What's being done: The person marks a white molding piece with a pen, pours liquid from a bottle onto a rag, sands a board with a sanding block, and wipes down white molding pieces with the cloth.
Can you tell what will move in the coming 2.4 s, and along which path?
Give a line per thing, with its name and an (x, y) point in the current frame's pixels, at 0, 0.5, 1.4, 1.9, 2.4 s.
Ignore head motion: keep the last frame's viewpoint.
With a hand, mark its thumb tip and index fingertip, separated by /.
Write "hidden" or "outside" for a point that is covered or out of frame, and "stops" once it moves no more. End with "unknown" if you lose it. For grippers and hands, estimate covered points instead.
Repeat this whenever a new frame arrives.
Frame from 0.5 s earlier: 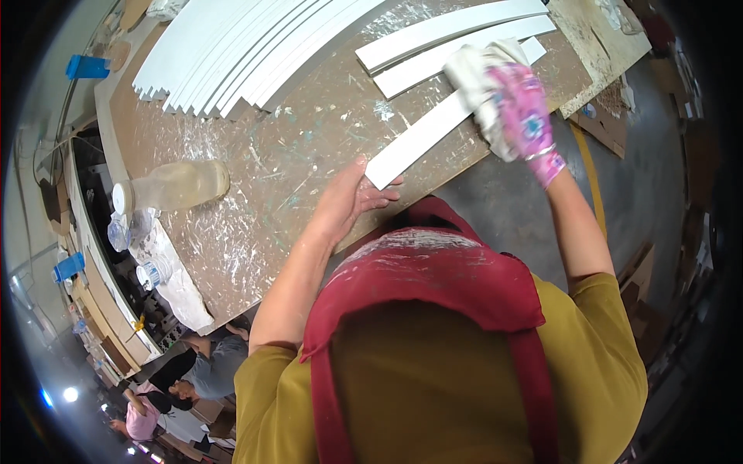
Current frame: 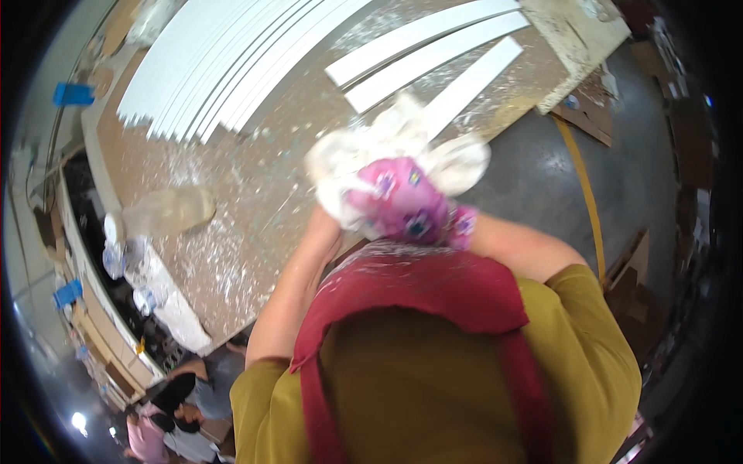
white molding strip: (437, 114) (420, 123) (413, 127) (413, 127) (409, 123)
white cloth rag: (377, 153) (536, 93) (429, 109) (478, 91) (503, 77)
left hand: (342, 180)/(358, 175) (329, 194)/(349, 198) (338, 189)/(348, 185) (334, 207)/(328, 193) (317, 197)/(311, 186)
right hand: (357, 196)/(346, 176) (551, 74)/(552, 52) (400, 162)/(388, 141) (479, 87)/(471, 58) (509, 81)/(502, 62)

